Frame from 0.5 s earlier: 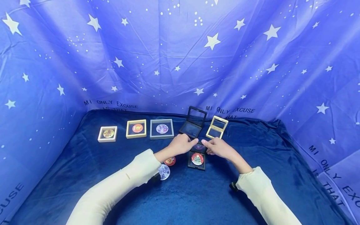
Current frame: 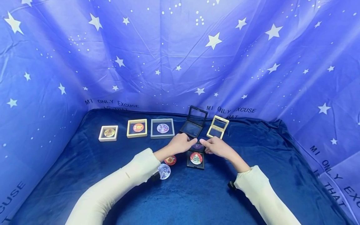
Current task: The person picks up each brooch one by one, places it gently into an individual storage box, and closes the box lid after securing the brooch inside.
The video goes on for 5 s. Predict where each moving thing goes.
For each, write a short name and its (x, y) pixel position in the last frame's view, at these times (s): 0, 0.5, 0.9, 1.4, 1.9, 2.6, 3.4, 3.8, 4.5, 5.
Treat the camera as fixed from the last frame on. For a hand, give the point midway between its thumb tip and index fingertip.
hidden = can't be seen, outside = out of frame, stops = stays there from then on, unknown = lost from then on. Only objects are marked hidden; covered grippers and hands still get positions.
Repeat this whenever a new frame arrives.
left hand: (196, 144) (196, 145) (197, 145) (197, 144) (197, 146) (198, 154) (197, 156) (198, 157) (197, 159) (197, 160)
right hand: (206, 146) (206, 147) (207, 147) (207, 146) (205, 146) (205, 152) (205, 157) (205, 158) (205, 159) (204, 161)

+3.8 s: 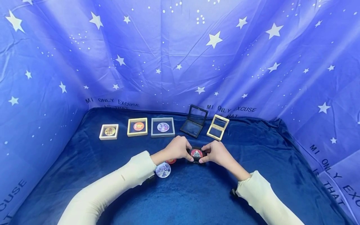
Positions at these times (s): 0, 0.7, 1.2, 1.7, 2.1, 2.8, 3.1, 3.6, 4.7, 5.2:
right hand: (205, 157) (206, 158) (205, 160) (204, 160) (205, 160) (206, 159) (206, 158) (215, 135) (233, 118) (233, 119)

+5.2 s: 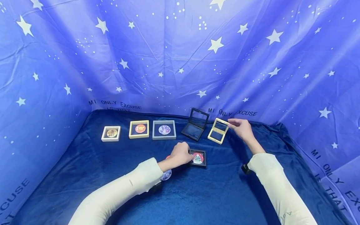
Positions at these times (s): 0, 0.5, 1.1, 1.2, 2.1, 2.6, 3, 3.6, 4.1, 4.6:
small black display box: (197, 158) (197, 158) (193, 156) (192, 155) (163, 142) (144, 142) (138, 145) (134, 146) stops
Christmas tree brooch: (197, 158) (197, 158) (193, 155) (192, 154) (163, 141) (145, 142) (138, 145) (135, 146) stops
small cream display box: (219, 131) (219, 131) (219, 131) (219, 131) (222, 130) (216, 132) (206, 139) (198, 147) (196, 149) (195, 151)
left hand: (196, 157) (195, 156) (192, 154) (191, 152) (161, 137) (142, 141) (136, 145) (132, 144) stops
right hand: (234, 122) (232, 124) (232, 124) (232, 124) (236, 122) (230, 122) (218, 129) (210, 137) (206, 139) (206, 141)

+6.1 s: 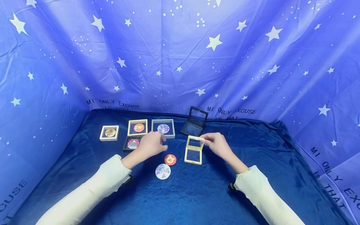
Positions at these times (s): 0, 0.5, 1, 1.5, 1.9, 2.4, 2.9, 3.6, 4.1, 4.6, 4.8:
red and gold brooch: (170, 160) (171, 160) (171, 160) (172, 160) (173, 158) (180, 152) (189, 150) (194, 152) (195, 154) stops
left hand: (170, 145) (177, 156) (176, 162) (176, 163) (177, 162) (185, 156) (195, 153) (199, 155) (201, 156) stops

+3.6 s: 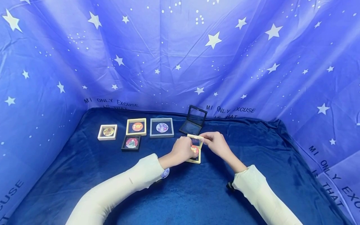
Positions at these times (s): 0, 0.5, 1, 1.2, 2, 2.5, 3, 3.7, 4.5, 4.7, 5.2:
left hand: (198, 154) (200, 155) (200, 156) (200, 156) (197, 150) (194, 136) (194, 139) (195, 139) (193, 143) (192, 145) (196, 148)
right hand: (205, 139) (205, 140) (205, 140) (205, 140) (204, 139) (206, 138) (205, 140) (205, 141) (205, 143) (205, 145) (203, 149)

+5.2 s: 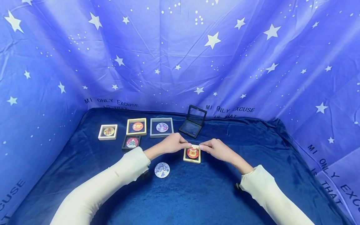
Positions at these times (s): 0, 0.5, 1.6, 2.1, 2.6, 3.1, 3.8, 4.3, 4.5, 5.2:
small cream display box: (192, 153) (192, 154) (192, 152) (191, 151) (192, 151) (192, 151) (192, 152) (192, 152) (192, 152) (185, 148)
red and gold brooch: (192, 153) (192, 153) (192, 151) (191, 150) (192, 150) (192, 151) (192, 151) (192, 151) (192, 151) (185, 147)
left hand: (195, 147) (195, 151) (193, 155) (192, 154) (192, 154) (194, 153) (190, 150) (190, 150) (189, 150) (182, 146)
right hand: (203, 148) (203, 152) (200, 155) (200, 155) (200, 156) (201, 156) (201, 154) (201, 152) (201, 152) (202, 142)

